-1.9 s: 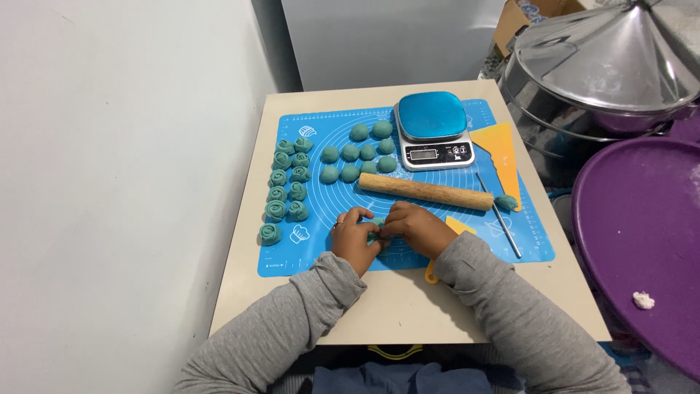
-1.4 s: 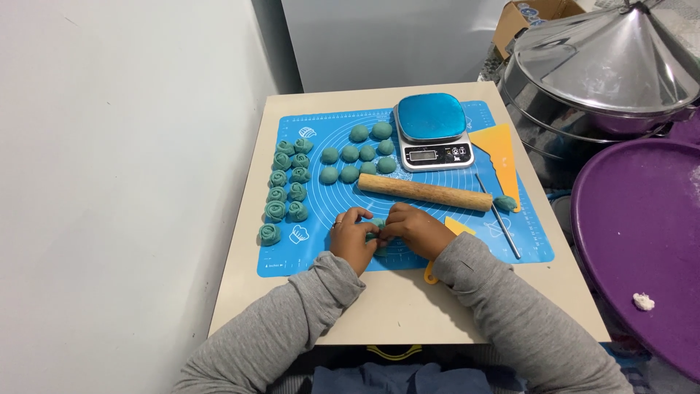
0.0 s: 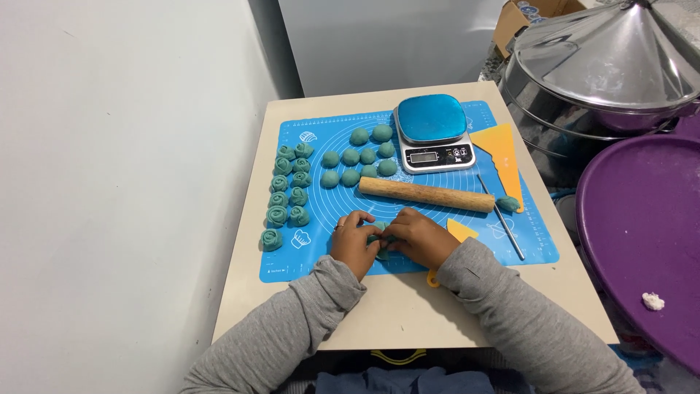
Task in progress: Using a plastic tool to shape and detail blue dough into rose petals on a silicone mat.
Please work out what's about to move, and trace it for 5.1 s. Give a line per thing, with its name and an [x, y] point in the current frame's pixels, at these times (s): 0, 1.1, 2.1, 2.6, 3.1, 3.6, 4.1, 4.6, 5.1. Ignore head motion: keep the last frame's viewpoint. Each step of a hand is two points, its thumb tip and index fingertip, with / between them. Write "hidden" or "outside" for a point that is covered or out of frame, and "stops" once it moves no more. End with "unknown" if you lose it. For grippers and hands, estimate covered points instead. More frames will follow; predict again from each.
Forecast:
small yellow plastic scraper with handle: [453, 242] [453, 242] [453, 242] [453, 242] [453, 242] [453, 242] [453, 242] [453, 242] [441, 260]
left hand: [378, 242]/[380, 238] [381, 242]/[380, 239] [379, 244]/[381, 238] [362, 233]/[375, 226] [365, 233]/[368, 228] [367, 231]/[370, 226] [369, 228]/[374, 224] [374, 226]/[380, 217] [371, 227]/[381, 225]
right hand: [391, 246]/[384, 238] [396, 241]/[388, 234] [391, 237]/[383, 234] [414, 235]/[411, 225] [407, 236]/[406, 228] [402, 233]/[398, 224] [408, 238]/[406, 226] [412, 235]/[405, 227] [452, 272]/[431, 252]

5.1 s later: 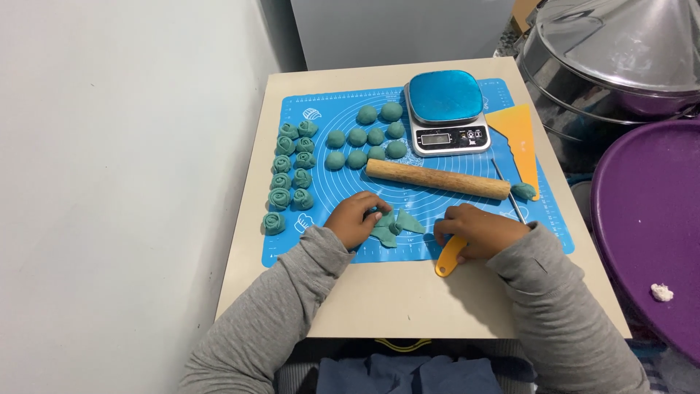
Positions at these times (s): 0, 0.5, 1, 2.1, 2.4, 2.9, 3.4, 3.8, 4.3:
flattened blue-green dough with petals: [394, 227] [391, 228] [377, 235] [375, 237] [375, 237] [374, 232] [374, 232] [374, 232] [390, 222]
small yellow plastic scraper with handle: [453, 250] [426, 207] [371, 214] [364, 217] [363, 217] [360, 223] [349, 216] [436, 216] [450, 228]
left hand: [378, 211]/[389, 209] [370, 215]/[381, 203] [366, 219]/[369, 204] [365, 217]/[368, 203] [365, 218]/[367, 203] [352, 200]/[357, 195] [342, 186]/[350, 178] [367, 211]/[367, 209] [376, 212]/[381, 203]
right hand: [462, 261]/[440, 239] [431, 210]/[428, 205] [384, 212]/[376, 201] [379, 214]/[376, 208] [377, 214]/[374, 209] [373, 217]/[376, 217] [366, 212]/[372, 206] [446, 209]/[440, 175] [441, 202]/[437, 185]

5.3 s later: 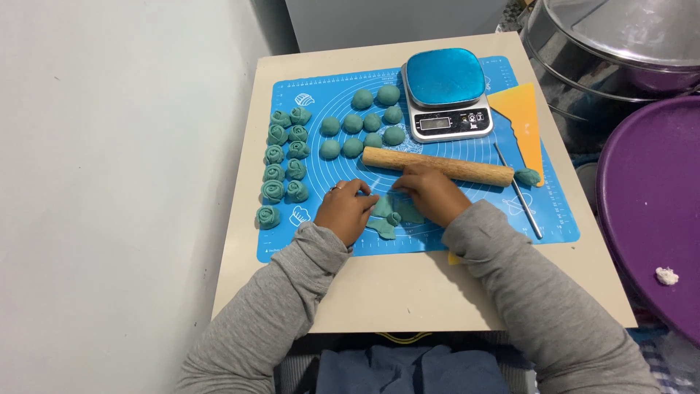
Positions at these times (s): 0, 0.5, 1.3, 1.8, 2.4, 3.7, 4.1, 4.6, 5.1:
thin metal rod: [518, 192] [518, 192] [518, 192] [504, 164] [513, 182] [394, 206] [395, 210] stops
left hand: [369, 204]/[377, 199] [367, 206]/[370, 198] [378, 217]/[383, 200] [385, 228]/[386, 197] [390, 237]/[386, 195] [372, 223]/[379, 211] [377, 231]/[383, 219] [382, 238]/[385, 221] [389, 240]/[383, 219]
right hand: [404, 187]/[394, 188] [411, 212]/[405, 200] [413, 207]/[410, 200] [503, 196]/[516, 199] [517, 203]/[535, 196] [419, 198]/[410, 199] [417, 197]/[408, 202] [438, 219]/[413, 205] [443, 222]/[413, 204]

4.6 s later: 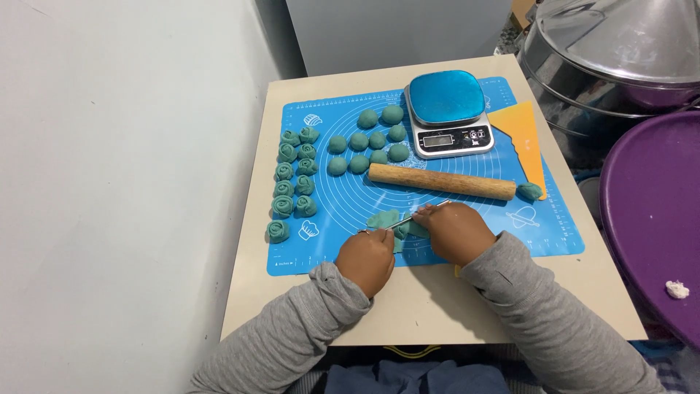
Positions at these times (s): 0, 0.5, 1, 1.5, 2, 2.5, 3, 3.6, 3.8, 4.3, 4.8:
left hand: [387, 251]/[390, 234] [395, 252]/[388, 232] [411, 253]/[382, 222] [405, 251]/[386, 236] [400, 252]/[383, 230] [405, 249]/[384, 228] [401, 246]/[381, 225] [401, 250]/[378, 222] [403, 246]/[376, 218] [402, 243]/[383, 225] [402, 241]/[376, 217]
right hand: [442, 231]/[417, 218] [447, 234]/[417, 217] [442, 233]/[408, 210] [446, 240]/[412, 218] [441, 236]/[413, 221] [442, 238]/[412, 219] [444, 235]/[410, 215] [441, 236]/[408, 211] [442, 234]/[407, 208] [448, 238]/[414, 217] [441, 229]/[406, 207]

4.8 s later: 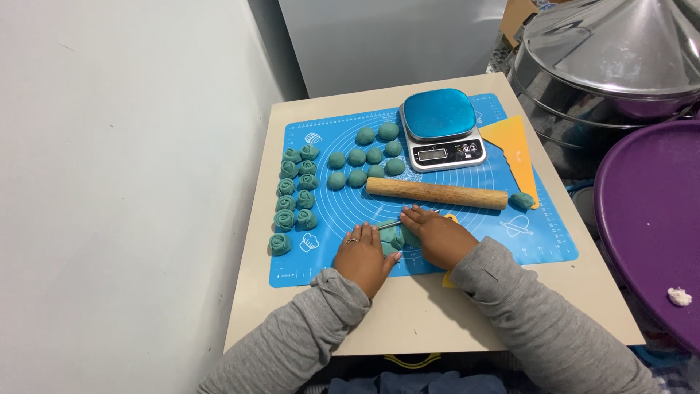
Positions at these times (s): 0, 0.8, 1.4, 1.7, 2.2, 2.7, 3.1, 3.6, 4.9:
left hand: [399, 252]/[374, 229] [398, 262]/[375, 234] [401, 259]/[377, 234] [401, 262]/[383, 241] [401, 261]/[385, 240] [399, 259]/[386, 242] [405, 259]/[382, 230] [403, 262]/[384, 239] [392, 256]/[372, 251]
right hand: [436, 240]/[402, 220] [436, 243]/[402, 223] [434, 237]/[405, 224] [429, 236]/[408, 231] [431, 239]/[410, 233] [435, 241]/[412, 232] [436, 245]/[405, 225] [440, 245]/[406, 227] [441, 245]/[419, 229]

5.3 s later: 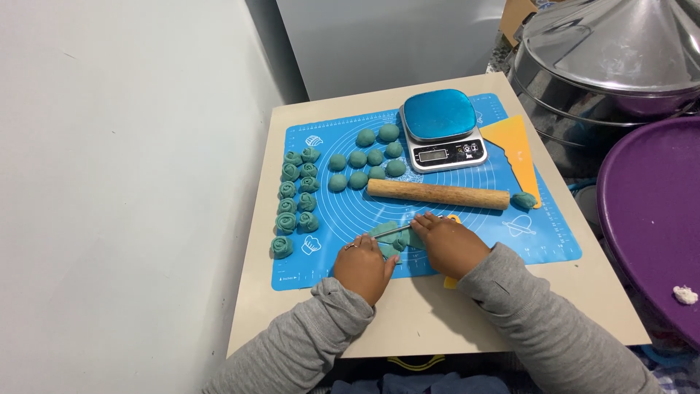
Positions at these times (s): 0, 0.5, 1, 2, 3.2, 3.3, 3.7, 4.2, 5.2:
left hand: [394, 259]/[373, 242] [397, 262]/[376, 269] [390, 252]/[374, 258] [377, 254]/[371, 239] [376, 260]/[370, 242] [375, 259]/[370, 240] [375, 260]/[370, 241] [376, 260]/[370, 243] [375, 260]/[372, 249]
right hand: [439, 246]/[413, 225] [429, 243]/[419, 234] [427, 236]/[416, 226] [430, 241]/[415, 227] stops

